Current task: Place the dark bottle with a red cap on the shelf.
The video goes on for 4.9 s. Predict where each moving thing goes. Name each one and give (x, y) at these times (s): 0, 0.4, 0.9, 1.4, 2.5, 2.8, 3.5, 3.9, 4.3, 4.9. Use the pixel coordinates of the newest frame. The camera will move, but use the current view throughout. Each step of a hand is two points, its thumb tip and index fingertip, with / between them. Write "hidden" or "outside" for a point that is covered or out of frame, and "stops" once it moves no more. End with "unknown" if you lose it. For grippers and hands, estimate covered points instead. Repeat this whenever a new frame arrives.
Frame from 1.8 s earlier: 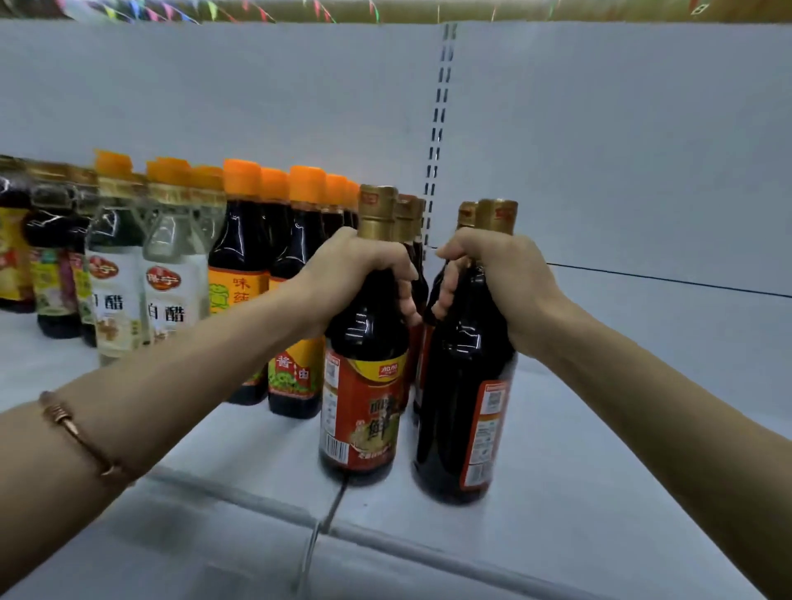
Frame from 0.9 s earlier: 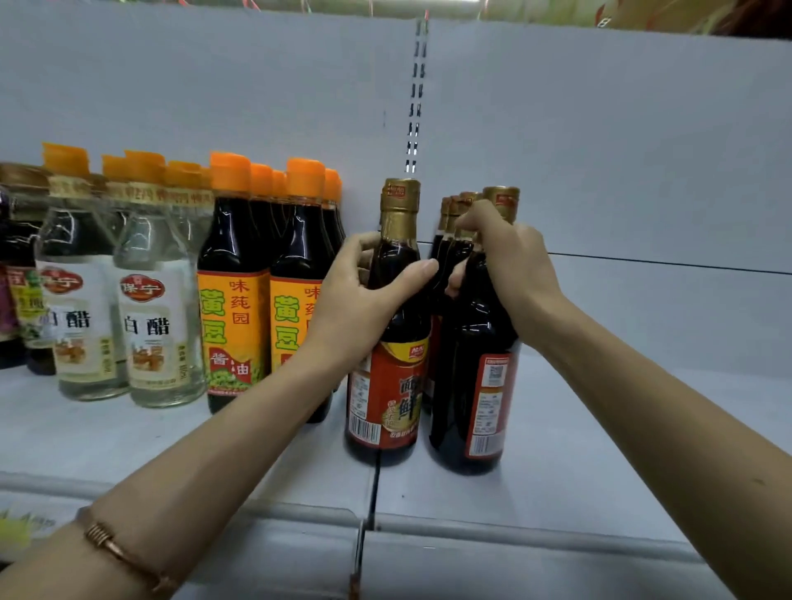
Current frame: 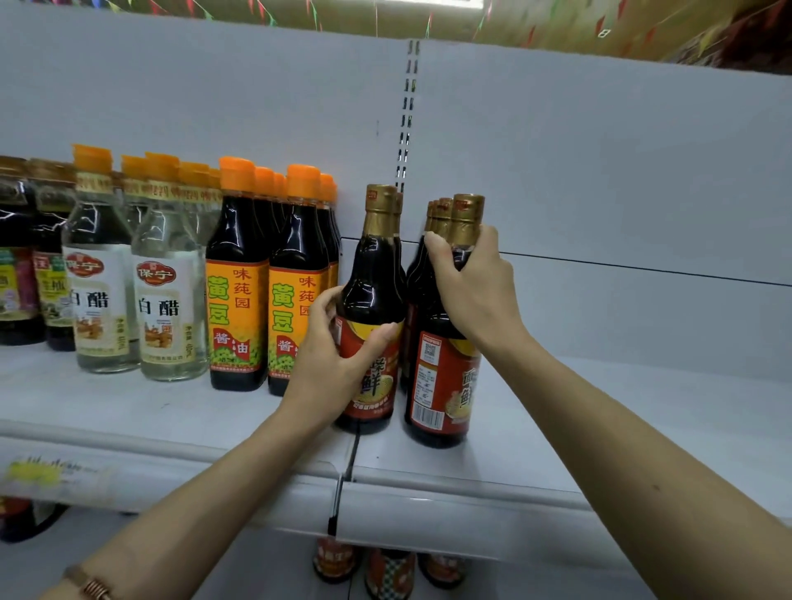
gold-capped dark bottle with red label: (448, 332) (451, 331) (454, 335) (450, 332) (442, 326) (443, 327) (463, 333) (479, 365) (479, 365) hidden
left hand: (392, 330)/(354, 285) (406, 368)/(349, 312) (401, 390)/(352, 330) (395, 392)/(354, 339) (394, 398)/(351, 358) (390, 400)/(348, 359) (363, 403)/(318, 355) outside/(112, 586) unknown
right hand: (433, 227)/(452, 238) (424, 274)/(452, 249) (422, 301)/(456, 251) (412, 392)/(478, 294) (402, 378)/(443, 336) (406, 378)/(445, 336) (432, 392)/(447, 362) (170, 564)/(211, 466) unknown

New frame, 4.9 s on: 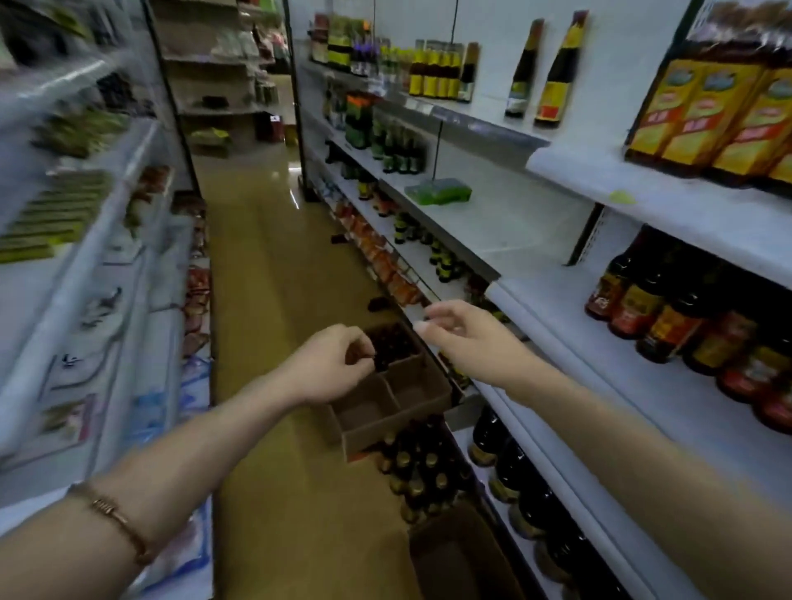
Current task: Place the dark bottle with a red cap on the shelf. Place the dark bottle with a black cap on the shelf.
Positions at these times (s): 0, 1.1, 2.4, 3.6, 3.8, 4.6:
black-capped soy sauce bottle: hidden hidden (373, 351) (376, 332) (381, 313) (400, 216)
black-capped soy sauce bottle: hidden hidden (381, 363) (387, 337) (390, 317) (416, 222)
left hand: (374, 358)/(375, 353) (369, 263)/(372, 265) (374, 352)/(381, 350) (384, 335)/(383, 334) (396, 308)/(394, 313) (418, 214)/(412, 216)
right hand: (412, 318)/(419, 305) (394, 244)/(402, 249) (379, 364)/(382, 360) (385, 329)/(389, 333) (393, 308)/(394, 309) (430, 209)/(421, 210)

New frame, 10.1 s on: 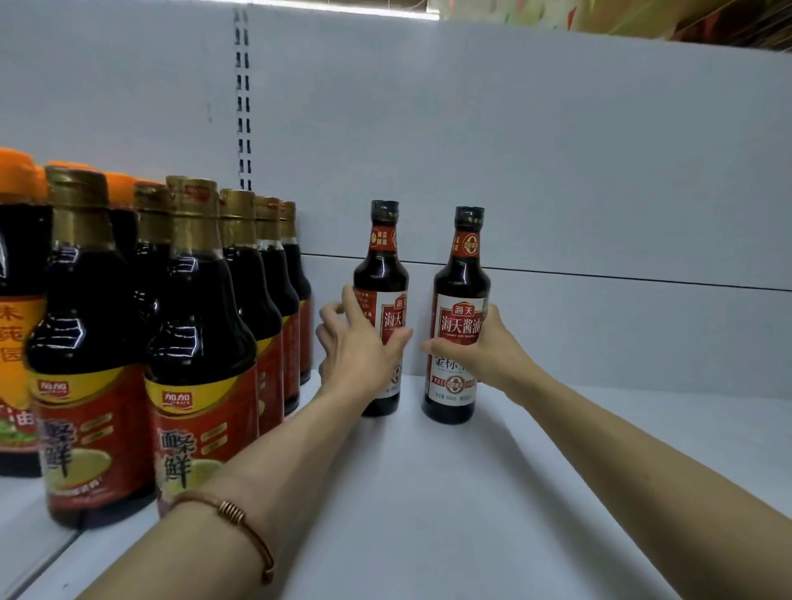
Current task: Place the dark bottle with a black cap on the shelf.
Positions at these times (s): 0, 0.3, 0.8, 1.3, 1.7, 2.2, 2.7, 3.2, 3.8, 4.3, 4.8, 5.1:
black-capped soy sauce bottle: (380, 312) (366, 307) (348, 297) (346, 295) (344, 294) (343, 295) (357, 288) (357, 288) (357, 288) hidden hidden hidden
black-capped soy sauce bottle: (459, 319) (446, 316) (411, 311) (396, 302) (399, 301) (400, 302) (414, 290) (414, 290) hidden hidden hidden hidden
left hand: (407, 324)/(347, 280) (383, 345)/(346, 311) (365, 344)/(326, 324) (357, 345)/(320, 326) (358, 345)/(319, 326) (360, 344)/(315, 321) (376, 344)/(326, 311) (379, 421)/(380, 410) unknown
right hand: (414, 348)/(452, 313) (411, 369)/(447, 318) (392, 372)/(416, 319) (371, 362)/(404, 313) (375, 358)/(407, 313) (378, 360)/(402, 316) (390, 324)/(426, 302) (404, 377)/(386, 364) unknown

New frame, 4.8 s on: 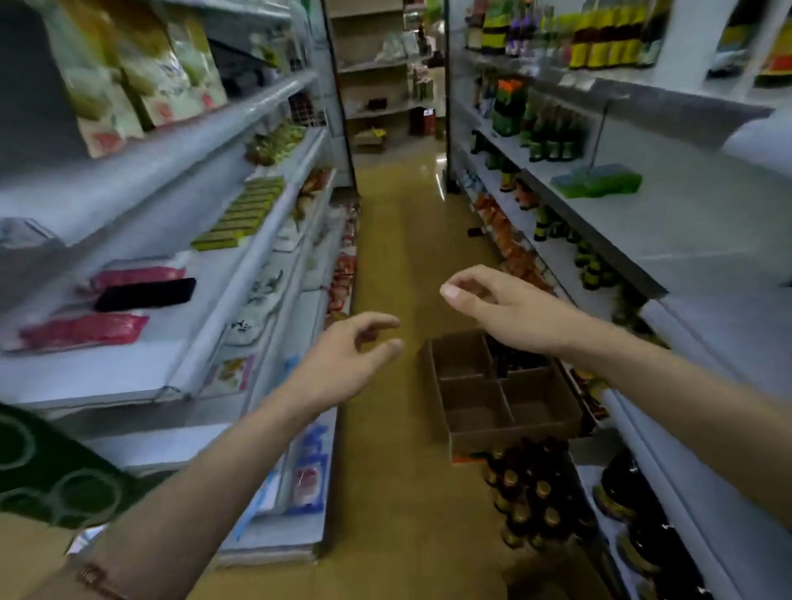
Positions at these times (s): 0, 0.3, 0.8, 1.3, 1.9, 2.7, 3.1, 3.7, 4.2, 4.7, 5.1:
black-capped soy sauce bottle: hidden hidden hidden hidden (505, 276) (493, 341) (491, 350) (491, 338) (506, 290) (521, 240) (526, 196)
black-capped soy sauce bottle: hidden hidden hidden hidden (512, 282) (512, 344) (514, 357) (508, 351) (524, 301) (542, 244) (541, 201)
left hand: (402, 341)/(407, 324) (386, 278)/(391, 269) (443, 233)/(447, 231) (490, 222)/(494, 224) (504, 274)/(513, 277) (493, 341)/(502, 339) (488, 352)/(496, 354) (491, 344)/(493, 341) (518, 295)/(515, 295) (538, 238)/(534, 246) (548, 192)/(543, 200)
right hand: (438, 279)/(438, 281) (405, 232)/(409, 241) (461, 188)/(470, 198) (515, 193)/(522, 203) (525, 263)/(534, 273) (504, 339)/(517, 345) (506, 350)/(517, 353) (504, 345)/(508, 346) (532, 294)/(531, 297) (553, 230)/(551, 244) (558, 192)/(555, 199)

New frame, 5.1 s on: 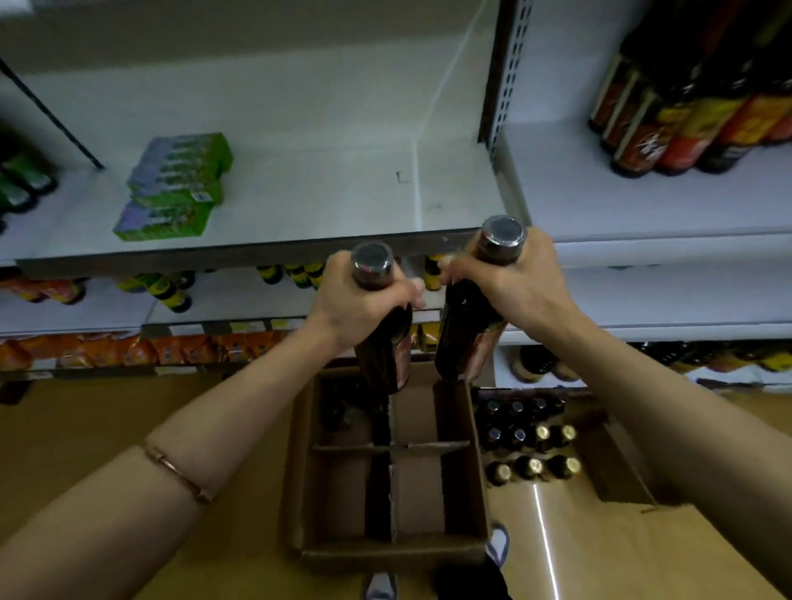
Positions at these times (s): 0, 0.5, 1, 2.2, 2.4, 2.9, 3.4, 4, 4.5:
black-capped soy sauce bottle: (382, 328) (354, 319) (722, 235) hidden hidden hidden hidden hidden hidden
black-capped soy sauce bottle: (478, 309) (573, 317) hidden hidden hidden hidden hidden hidden hidden
left hand: (424, 278)/(418, 297) (450, 217)/(413, 243) unknown
right hand: (439, 259)/(454, 276) (533, 91)/(542, 151) unknown

